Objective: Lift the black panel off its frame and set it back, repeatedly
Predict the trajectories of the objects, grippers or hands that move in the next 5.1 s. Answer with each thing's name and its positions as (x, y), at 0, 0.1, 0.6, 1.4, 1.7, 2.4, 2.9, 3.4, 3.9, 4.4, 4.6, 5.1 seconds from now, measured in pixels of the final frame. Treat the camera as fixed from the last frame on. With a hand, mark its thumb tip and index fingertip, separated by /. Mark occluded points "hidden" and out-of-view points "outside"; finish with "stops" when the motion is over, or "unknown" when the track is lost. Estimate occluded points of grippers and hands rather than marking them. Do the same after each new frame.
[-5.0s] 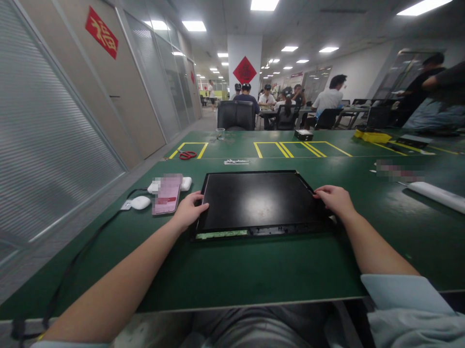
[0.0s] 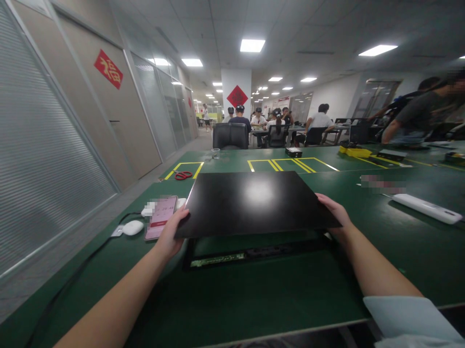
flat black rectangular panel: (251, 203) (255, 203) (271, 201) (340, 191) (334, 192) (331, 192) (329, 192) (329, 192) (311, 190) (285, 195) (278, 198) (271, 200)
left hand: (191, 211)/(197, 201) (193, 210)/(199, 201) (195, 212)/(206, 210) (211, 227)/(213, 222) (212, 228)/(214, 224) (213, 230)/(214, 225) (213, 231)/(214, 225) (213, 234)/(214, 225) (213, 234)/(214, 225) (208, 223)/(203, 207) (199, 213)/(196, 204) (194, 213)/(198, 208)
right hand: (316, 199)/(306, 197) (317, 201)/(306, 198) (327, 200)/(323, 196) (346, 200)/(360, 199) (344, 200)/(353, 198) unknown

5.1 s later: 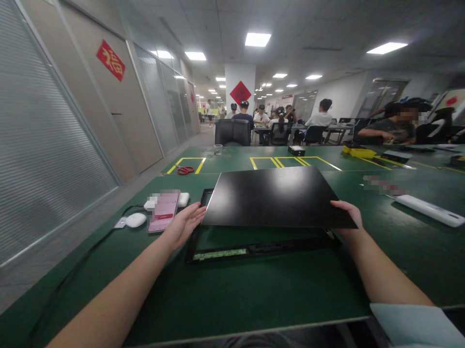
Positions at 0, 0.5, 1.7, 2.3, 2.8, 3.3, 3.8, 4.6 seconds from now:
flat black rectangular panel: (273, 197) (267, 205) (252, 206) (251, 210) (252, 209) stops
left hand: (197, 208)/(201, 202) (208, 219)/(209, 209) (201, 216)/(200, 204) (201, 219)/(199, 210) (206, 220)/(205, 209) (209, 221)/(207, 210) stops
right hand: (329, 202)/(325, 195) (326, 204)/(324, 200) (316, 207)/(313, 194) (310, 209)/(306, 202) (312, 209)/(309, 204) (311, 211)/(306, 206) (309, 211)/(305, 207) (311, 213)/(307, 210)

